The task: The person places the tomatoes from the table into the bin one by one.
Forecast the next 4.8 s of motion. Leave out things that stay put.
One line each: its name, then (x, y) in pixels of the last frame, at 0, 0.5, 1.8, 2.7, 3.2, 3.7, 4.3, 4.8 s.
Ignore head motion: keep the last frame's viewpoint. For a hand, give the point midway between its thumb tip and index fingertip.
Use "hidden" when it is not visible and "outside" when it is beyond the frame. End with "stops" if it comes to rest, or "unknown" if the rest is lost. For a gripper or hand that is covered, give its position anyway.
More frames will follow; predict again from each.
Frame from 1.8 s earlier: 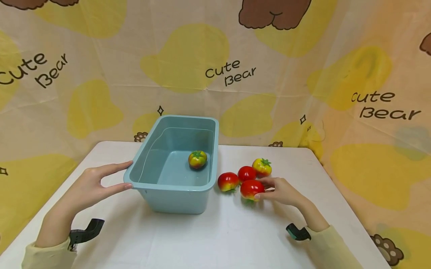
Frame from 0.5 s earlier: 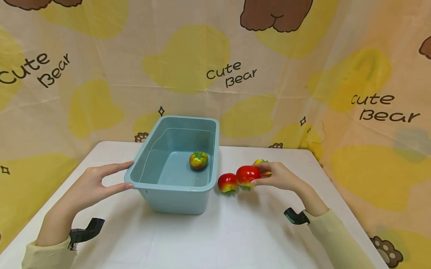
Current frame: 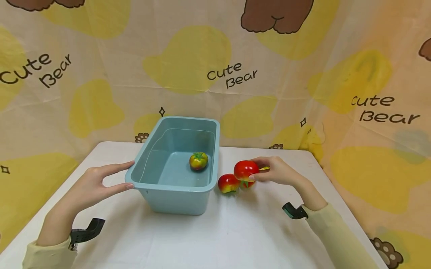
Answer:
red tomato with green stem: (246, 171) (243, 165) (228, 146) (214, 138) (202, 136) (192, 135) (188, 136) (178, 177)
right hand: (247, 171) (244, 165) (229, 148) (214, 139) (203, 136) (193, 136) (189, 133) (204, 133)

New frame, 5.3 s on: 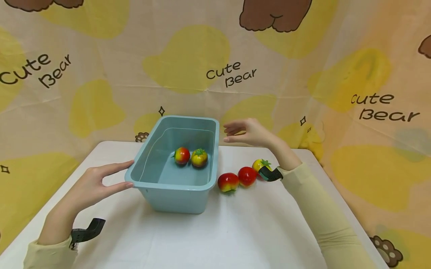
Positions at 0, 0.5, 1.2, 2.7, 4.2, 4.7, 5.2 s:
right hand: (222, 134) (233, 138) (246, 141) (267, 150) (269, 164) (265, 165) (262, 167)

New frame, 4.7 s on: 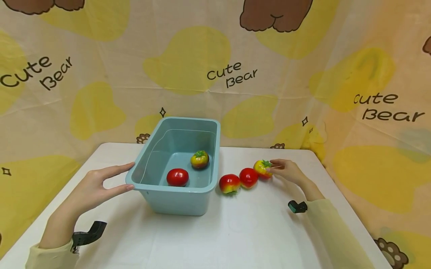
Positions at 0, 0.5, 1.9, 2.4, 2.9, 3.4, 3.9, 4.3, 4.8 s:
yellow-topped red tomato: (263, 170) (263, 170) (264, 171) (267, 170) (270, 169) (272, 167) (271, 166) (271, 165) (269, 162)

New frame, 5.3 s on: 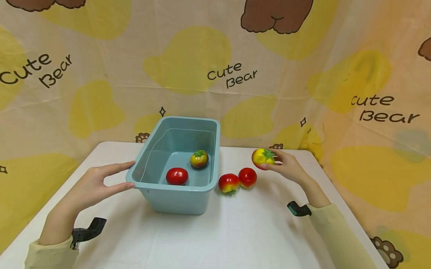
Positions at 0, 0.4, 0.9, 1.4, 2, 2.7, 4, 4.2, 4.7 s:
yellow-topped red tomato: (263, 159) (258, 158) (253, 156) (247, 154) (239, 149) (229, 141) (204, 132) (200, 131) (189, 130)
right hand: (262, 158) (255, 157) (250, 156) (245, 154) (238, 151) (228, 143) (203, 132) (199, 131) (188, 129)

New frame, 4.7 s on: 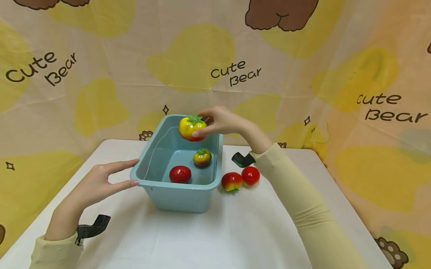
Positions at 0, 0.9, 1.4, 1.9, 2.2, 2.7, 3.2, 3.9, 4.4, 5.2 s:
yellow-topped red tomato: (193, 129) (177, 166) stops
right hand: (191, 128) (212, 134) (226, 140) (238, 147) (244, 151) (253, 158) (255, 164) (256, 169) (252, 171) (248, 174)

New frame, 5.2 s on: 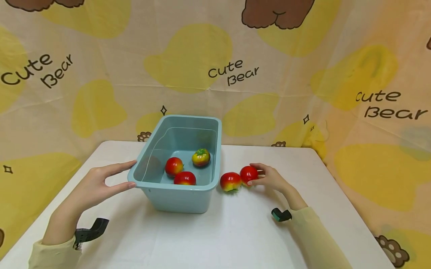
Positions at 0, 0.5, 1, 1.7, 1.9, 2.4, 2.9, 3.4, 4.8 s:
round red tomato: (249, 176) (249, 176) (249, 176) (252, 172) (253, 171) (254, 168) (253, 164) (252, 159) (243, 147)
right hand: (247, 174) (247, 175) (248, 175) (250, 171) (251, 170) (252, 166) (252, 163) (251, 158) (242, 146)

